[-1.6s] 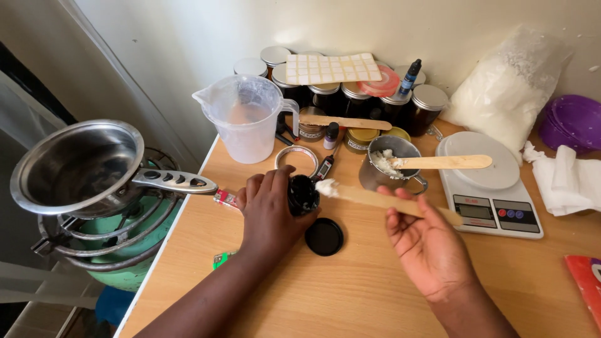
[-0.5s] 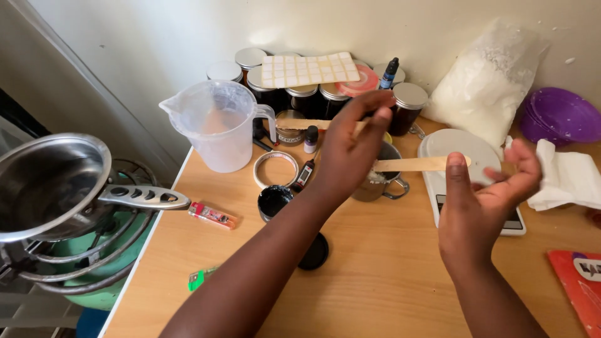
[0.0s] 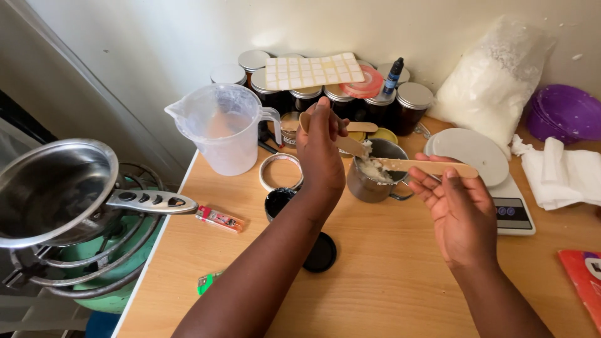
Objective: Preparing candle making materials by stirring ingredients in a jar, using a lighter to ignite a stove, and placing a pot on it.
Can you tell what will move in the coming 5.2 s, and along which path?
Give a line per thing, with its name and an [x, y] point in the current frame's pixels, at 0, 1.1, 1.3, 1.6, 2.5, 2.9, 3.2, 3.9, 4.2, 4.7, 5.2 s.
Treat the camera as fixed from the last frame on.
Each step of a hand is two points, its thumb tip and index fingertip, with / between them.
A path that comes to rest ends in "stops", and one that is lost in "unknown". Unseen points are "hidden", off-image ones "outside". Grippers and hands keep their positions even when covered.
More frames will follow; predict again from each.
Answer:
wooden stirring stick: [340, 140] [341, 149] [331, 147] [334, 150] [341, 150] [335, 147] [330, 140] [335, 154] [336, 156] [316, 141] [338, 155]
wooden stirring stick: [427, 167] [382, 189] [383, 187] [385, 187] [382, 186] [387, 185] [405, 190] [411, 186] [400, 188] [410, 184] [424, 180]
left hand: [325, 103]/[325, 129] [295, 114]/[314, 135] [280, 115]/[296, 129] [284, 116]/[295, 131] [297, 114]/[310, 136] [292, 111]/[304, 135] [291, 100]/[301, 129] [304, 96]/[311, 134] [305, 113]/[309, 144] [277, 107]/[283, 133] [377, 125]/[357, 147]
right hand: [450, 172]/[434, 160] [384, 228]/[377, 217] [388, 225]/[379, 217] [393, 222]/[383, 215] [388, 226]/[379, 219] [393, 219]/[381, 202] [412, 204]/[401, 202] [425, 195]/[412, 194] [409, 205]/[397, 201] [423, 190]/[415, 188] [404, 203]/[409, 207]

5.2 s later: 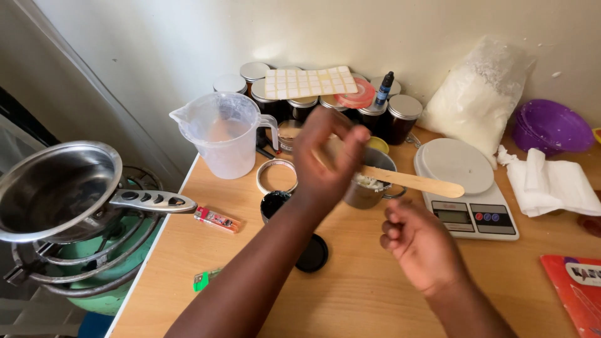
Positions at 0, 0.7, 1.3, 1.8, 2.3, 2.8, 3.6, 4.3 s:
small black jar: [274, 206] [278, 211] [292, 221] [305, 230] [295, 236] [298, 234] [308, 246] [296, 238]
wooden stirring stick: [329, 155] [392, 212] [371, 251] [316, 256] [345, 282] [316, 257] [378, 256] [378, 256]
left hand: [363, 128]/[347, 148] [290, 234]/[273, 166] [302, 241]/[292, 200] [316, 251]/[305, 206] [308, 267]/[304, 213] [308, 261]/[303, 206] [312, 270]/[315, 218] [306, 259]/[307, 212]
right hand: [394, 206]/[398, 209] [395, 214]/[388, 201] [405, 274]/[399, 254] [320, 327]/[320, 321] [384, 335]/[361, 319] [336, 327]/[332, 323] [399, 256]/[398, 249] [405, 271]/[388, 247]

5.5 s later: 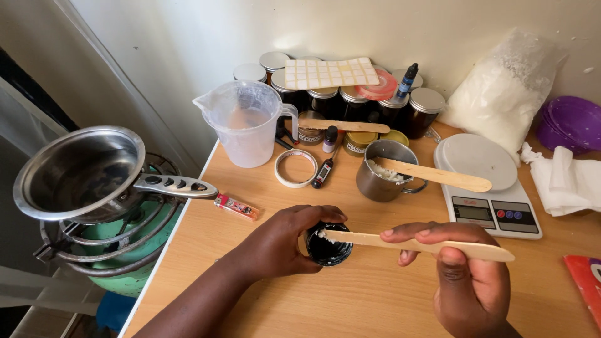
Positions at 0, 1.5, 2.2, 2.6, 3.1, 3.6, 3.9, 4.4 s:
small black jar: [329, 243] [315, 220] [308, 209] [308, 204] [305, 206] [305, 199] [307, 199] [300, 194]
wooden stirring stick: [413, 244] [427, 242] [397, 232] [381, 220] [381, 234] [378, 221] [374, 227] [380, 199]
left hand: [316, 266]/[343, 218] [319, 245]/[321, 197] [312, 226]/[313, 182] [305, 225]/[310, 182] [313, 221]/[309, 181] [300, 220]/[304, 176] [304, 210]/[309, 177] [307, 218]/[288, 157]
right hand: [454, 254]/[422, 240] [462, 251]/[441, 234] [424, 245]/[407, 230] [416, 218]/[399, 214] [398, 249]/[388, 229] [412, 217]/[398, 217] [400, 224]/[398, 229] [430, 203]/[420, 204]

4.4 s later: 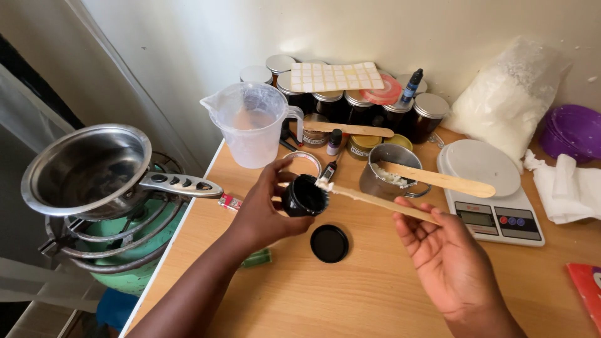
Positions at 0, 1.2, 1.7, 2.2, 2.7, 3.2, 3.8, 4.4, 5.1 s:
small black jar: [305, 196] [297, 193] [302, 201] [297, 197] [298, 199] [299, 199] [301, 208] [306, 213] [295, 190]
wooden stirring stick: [385, 204] [369, 242] [393, 240] [381, 251] [389, 254] [388, 226] [379, 225] [405, 235] [458, 187]
left hand: [311, 221]/[294, 160] [289, 184]/[299, 184] [295, 205]/[303, 197] [287, 200]/[301, 192] [290, 203]/[303, 195] [290, 206]/[304, 193] [293, 228]/[306, 193] [299, 239]/[308, 193] [300, 212]/[285, 164]
right hand: [434, 209]/[424, 209] [384, 271]/[374, 258] [418, 242]/[399, 245] [399, 279]/[386, 270] [421, 294]/[392, 277] [428, 222]/[413, 223] [411, 216]/[404, 221] [434, 227]/[420, 237] [473, 189]/[487, 182]

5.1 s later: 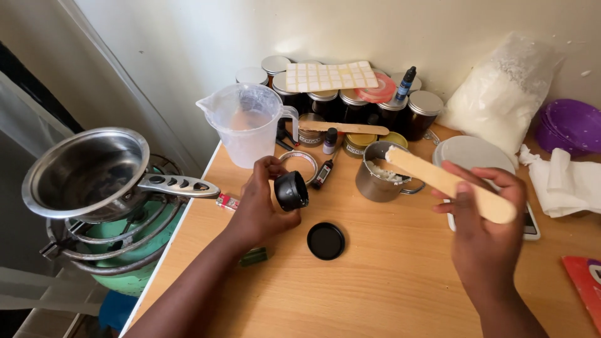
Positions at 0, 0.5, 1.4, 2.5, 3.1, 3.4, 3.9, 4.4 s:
small black jar: [291, 191] [285, 190] [318, 206] [328, 188] stops
round black lid: [326, 240] [326, 240] [352, 204] [361, 210] stops
wooden stirring stick: [451, 184] [410, 190] stops
green lighter: [253, 256] [253, 256] [253, 256] [275, 229] [288, 184] stops
left hand: [296, 212]/[280, 164] [293, 209]/[270, 163] [321, 230]/[296, 172] [273, 242]/[256, 241] [161, 160]/[119, 144] [118, 176]/[98, 207] [163, 168]/[163, 172] [152, 170]/[150, 175]
right hand: [463, 185]/[477, 178] [400, 213]/[411, 189] [340, 250]/[344, 221] [308, 236]/[306, 220] [282, 224]/[291, 234] [212, 210]/[227, 199] [191, 197]/[195, 186] [190, 198]/[186, 190]

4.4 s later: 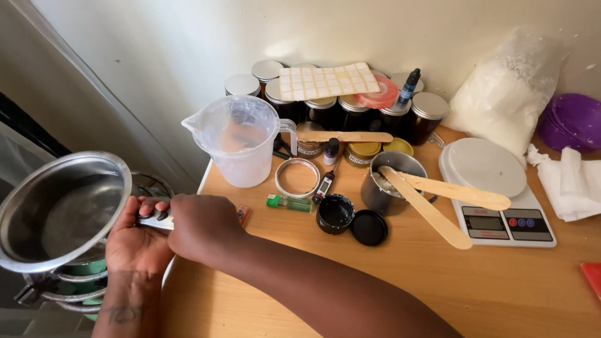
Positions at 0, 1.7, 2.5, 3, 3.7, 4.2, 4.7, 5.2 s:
steel saucepan: [64, 211] [305, 267] [305, 277] stops
green lighter: [289, 203] hidden [241, 206] [179, 208] [86, 213] [101, 209] [101, 206] [110, 202]
left hand: [137, 197]/[135, 204] [264, 255]/[306, 297] [247, 216]/[248, 202] [142, 277]/[155, 263] [106, 295]/[82, 304] [116, 291]/[104, 312] [118, 285]/[114, 306] [117, 285]/[115, 297]
right hand: [182, 229]/[177, 219] [466, 315]/[456, 305] outside/[428, 274] [137, 318]/[114, 281] [74, 219]/[95, 237] [80, 209]/[114, 225] [84, 202]/[120, 226] [103, 198]/[134, 217]

